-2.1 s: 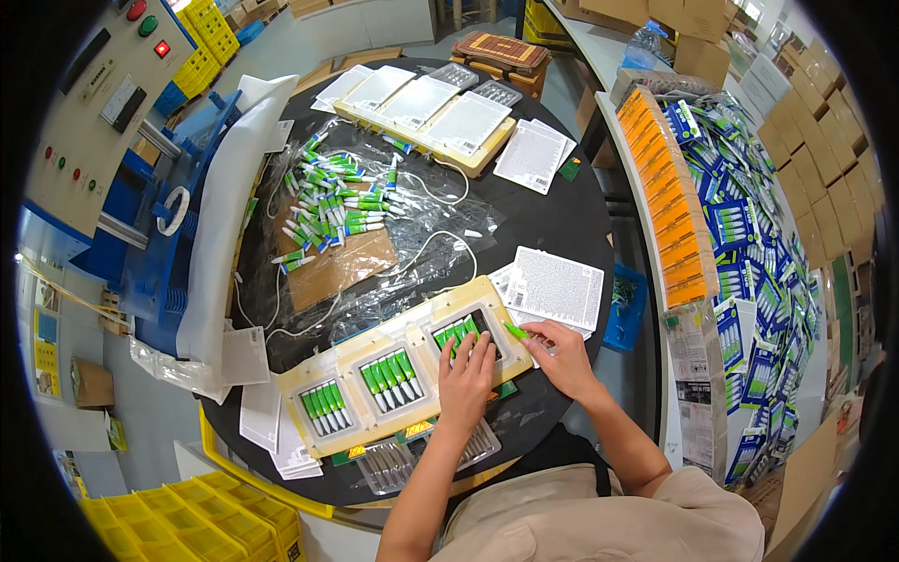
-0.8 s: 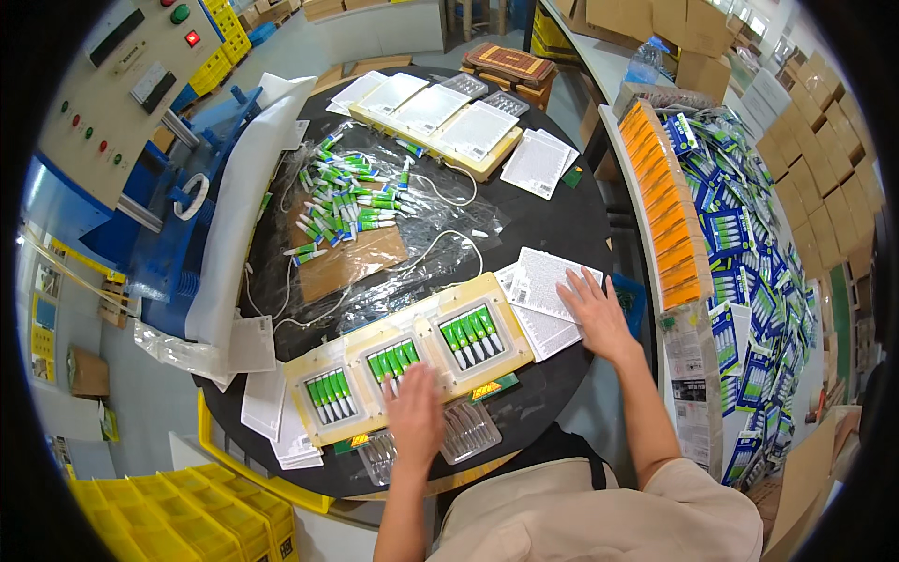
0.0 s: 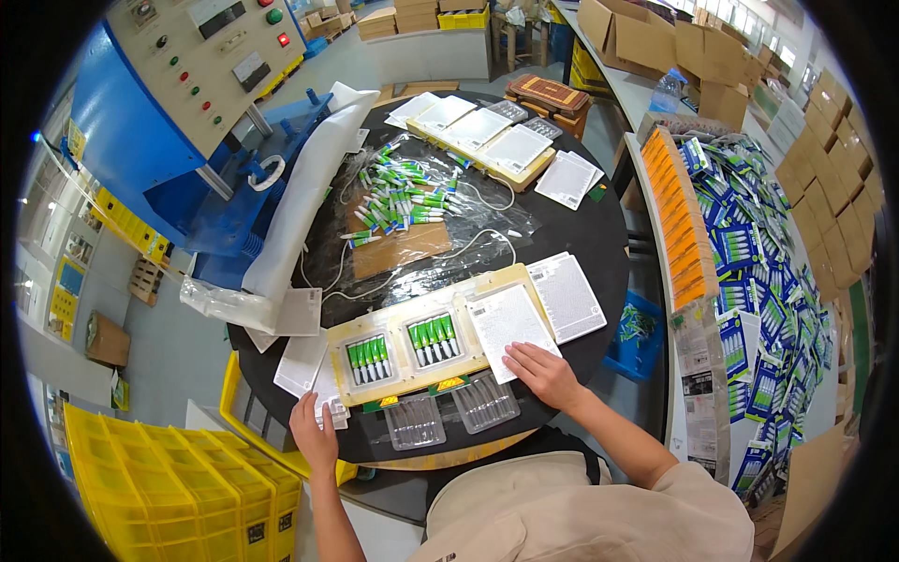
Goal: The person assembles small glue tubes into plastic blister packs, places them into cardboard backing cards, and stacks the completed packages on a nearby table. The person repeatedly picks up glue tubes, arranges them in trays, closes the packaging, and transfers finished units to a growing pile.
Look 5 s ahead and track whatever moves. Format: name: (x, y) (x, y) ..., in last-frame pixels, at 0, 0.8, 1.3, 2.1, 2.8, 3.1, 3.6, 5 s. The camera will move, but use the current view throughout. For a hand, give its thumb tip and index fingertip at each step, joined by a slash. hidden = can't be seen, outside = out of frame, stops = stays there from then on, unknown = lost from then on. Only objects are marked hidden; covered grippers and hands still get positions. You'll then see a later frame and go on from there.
white printed backing card: (567, 295) (567, 296) (587, 301) (441, 343) stops
white printed backing card: (301, 361) (307, 361) (310, 362) (387, 375) (369, 368) stops
left hand: (325, 410)/(314, 397) (305, 422)/(298, 389) (302, 400)/(303, 381) (404, 421)/(406, 401) (384, 415)/(390, 397) (396, 412)/(399, 392) (407, 406)/(393, 374) (432, 371)/(433, 339)
right hand: (522, 368)/(509, 353) (585, 335)/(570, 313) (611, 328)/(603, 308) (462, 394)/(447, 367) (457, 397)/(446, 370) (431, 378)/(429, 343) (416, 358)/(420, 325) (440, 308)/(461, 277)

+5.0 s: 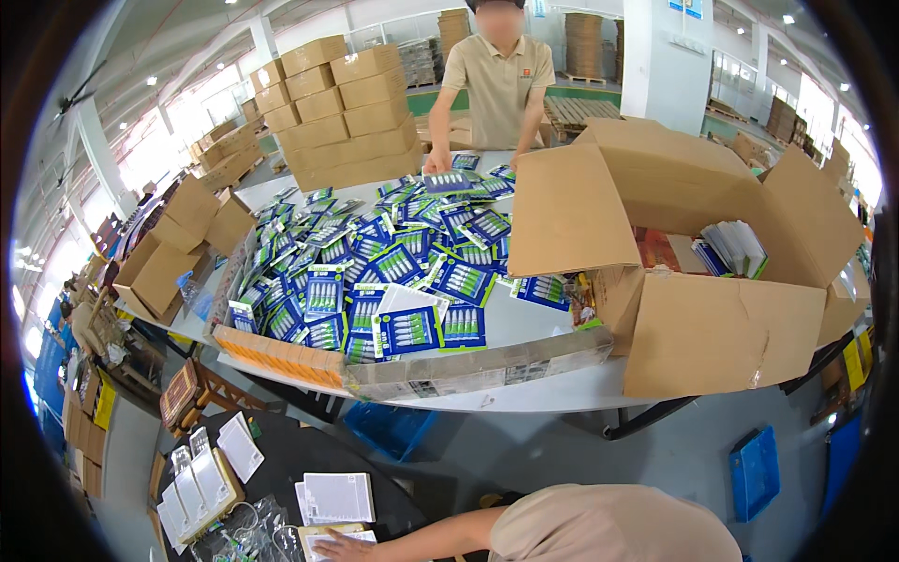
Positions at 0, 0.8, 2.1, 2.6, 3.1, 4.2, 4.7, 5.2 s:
blue super glue blister pack: (447, 181) (447, 181) (456, 506) (420, 534) (409, 551) (416, 551) (431, 551) (431, 561)
left hand: outside outside outside/(434, 556) outside outside outside outside outside
right hand: outside (442, 302)/(457, 306) (424, 531)/(397, 550) (321, 541)/(276, 535) outside outside/(314, 547) (345, 552)/(340, 554) outside

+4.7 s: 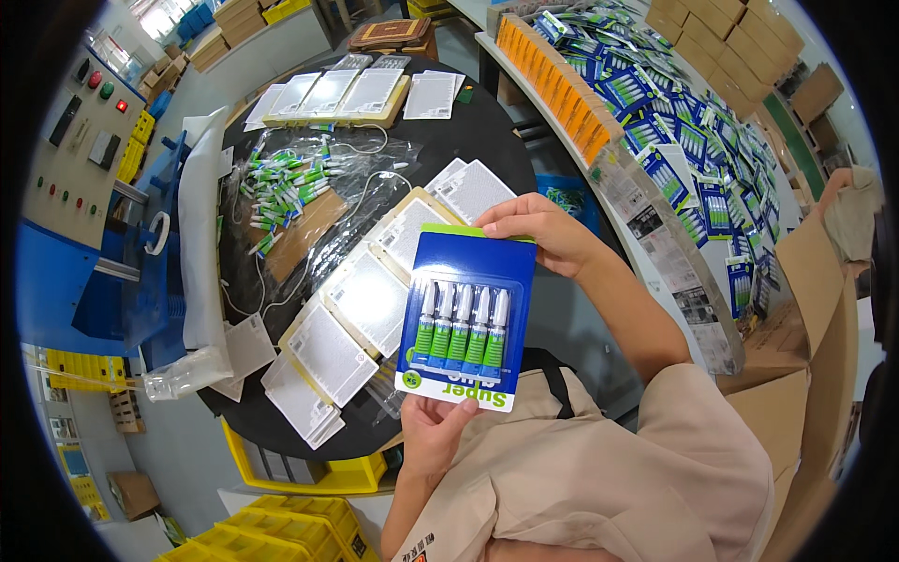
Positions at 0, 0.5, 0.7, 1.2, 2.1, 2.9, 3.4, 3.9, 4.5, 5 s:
blue super glue blister pack: (466, 318) (458, 325) (458, 327) (445, 341) (467, 350) (500, 339) (472, 371) (486, 364) (615, 392) (676, 454)
left hand: (472, 401)/(454, 364) (464, 406)/(451, 368) (464, 401)/(450, 367) (459, 392)/(443, 359) (465, 414)/(461, 395) (491, 388)/(500, 375) (491, 395)/(501, 394) (502, 417)/(504, 394) (644, 461)/(641, 456) (691, 495)/(683, 492)
right hand: (488, 232)/(468, 230) (477, 257)/(453, 240) (484, 269)/(467, 218) (483, 342)/(456, 243) (462, 399)/(446, 344) (489, 355)/(484, 309) (492, 394)/(473, 369) (523, 404)/(510, 382) (653, 477)/(646, 464) (693, 510)/(704, 494)

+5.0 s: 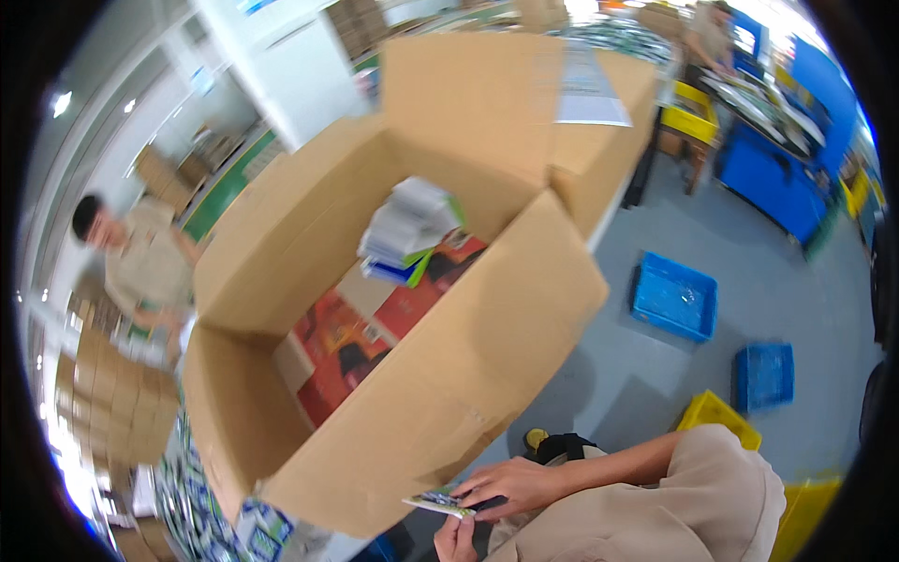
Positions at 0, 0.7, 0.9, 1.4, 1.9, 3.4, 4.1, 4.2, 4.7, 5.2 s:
blue super glue blister pack: (449, 503) outside outside outside outside outside outside outside outside (266, 560)
left hand: (469, 513)/(475, 506) outside outside outside outside outside outside stops
right hand: (479, 519)/(458, 507) outside outside outside outside (258, 552)/(252, 546) outside outside outside outside

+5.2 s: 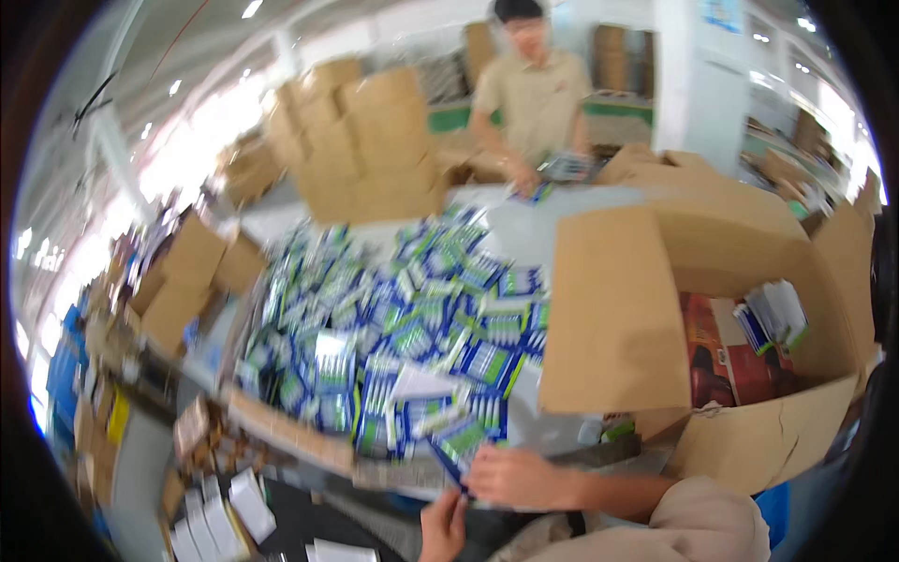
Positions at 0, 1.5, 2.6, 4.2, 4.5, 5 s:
blue super glue blister pack: (464, 452) (466, 440) (467, 437) (434, 349) (410, 363) (371, 498)
left hand: (464, 498)/(464, 492) (473, 462)/(467, 458) (463, 457)/(478, 448) (408, 381)/(404, 356) (395, 392)/(401, 388) (359, 528)/(361, 512)
right hand: (479, 492)/(475, 487) (468, 431)/(468, 429) (476, 462)/(464, 452) (470, 315)/(464, 314) (464, 327)/(458, 327) (406, 464)/(401, 468)

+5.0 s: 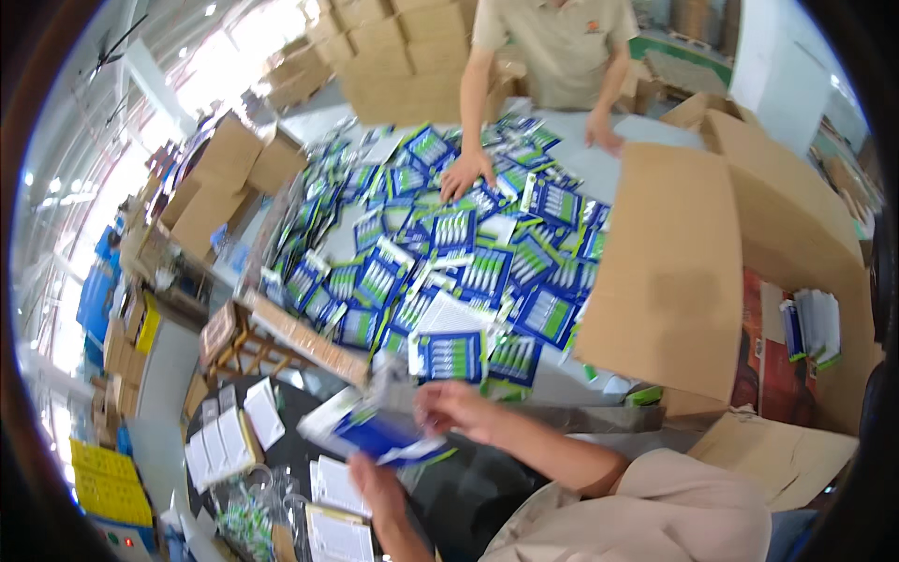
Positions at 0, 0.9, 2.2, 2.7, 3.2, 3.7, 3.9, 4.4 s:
blue super glue blister pack: (377, 426) (629, 535) hidden hidden hidden hidden hidden hidden
left hand: (359, 456)/(365, 438) (603, 548)/(598, 536) (802, 500)/(802, 493) unknown
right hand: (418, 393)/(413, 396) outside/(664, 508) unknown

